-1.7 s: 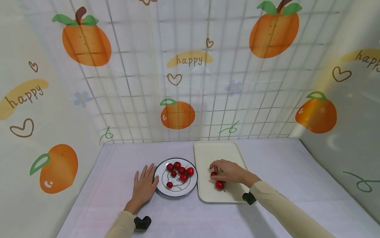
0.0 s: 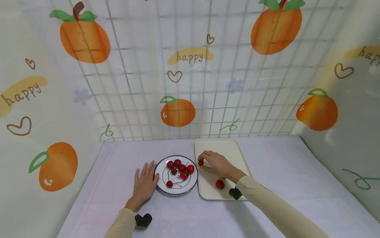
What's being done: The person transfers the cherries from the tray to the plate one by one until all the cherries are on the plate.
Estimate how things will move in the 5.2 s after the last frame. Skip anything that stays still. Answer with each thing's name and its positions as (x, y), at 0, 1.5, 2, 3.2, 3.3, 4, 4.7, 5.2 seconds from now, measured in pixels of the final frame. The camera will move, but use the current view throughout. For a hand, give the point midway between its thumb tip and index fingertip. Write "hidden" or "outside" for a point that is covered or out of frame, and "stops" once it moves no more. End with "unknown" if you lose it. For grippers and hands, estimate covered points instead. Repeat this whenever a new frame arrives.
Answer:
small red cherry: (201, 163) (191, 167) stops
dark red cherry: hidden hidden hidden (226, 174) (226, 173) (218, 167) (202, 166) (196, 167)
right hand: (212, 163) (202, 167) (205, 164) (229, 170) (231, 170) (226, 167) (211, 167) (206, 167)

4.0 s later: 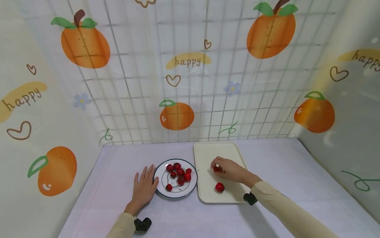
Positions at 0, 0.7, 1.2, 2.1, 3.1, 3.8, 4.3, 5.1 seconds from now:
dark red cherry: (217, 169) (201, 169) (195, 170) (191, 173) stops
large red cherry: (220, 187) (220, 187) (220, 187) (220, 187) (223, 188) (222, 179) (211, 170) (197, 167)
right hand: (225, 169) (210, 169) (205, 170) (208, 169) (224, 180) (229, 180) (220, 170) (208, 167)

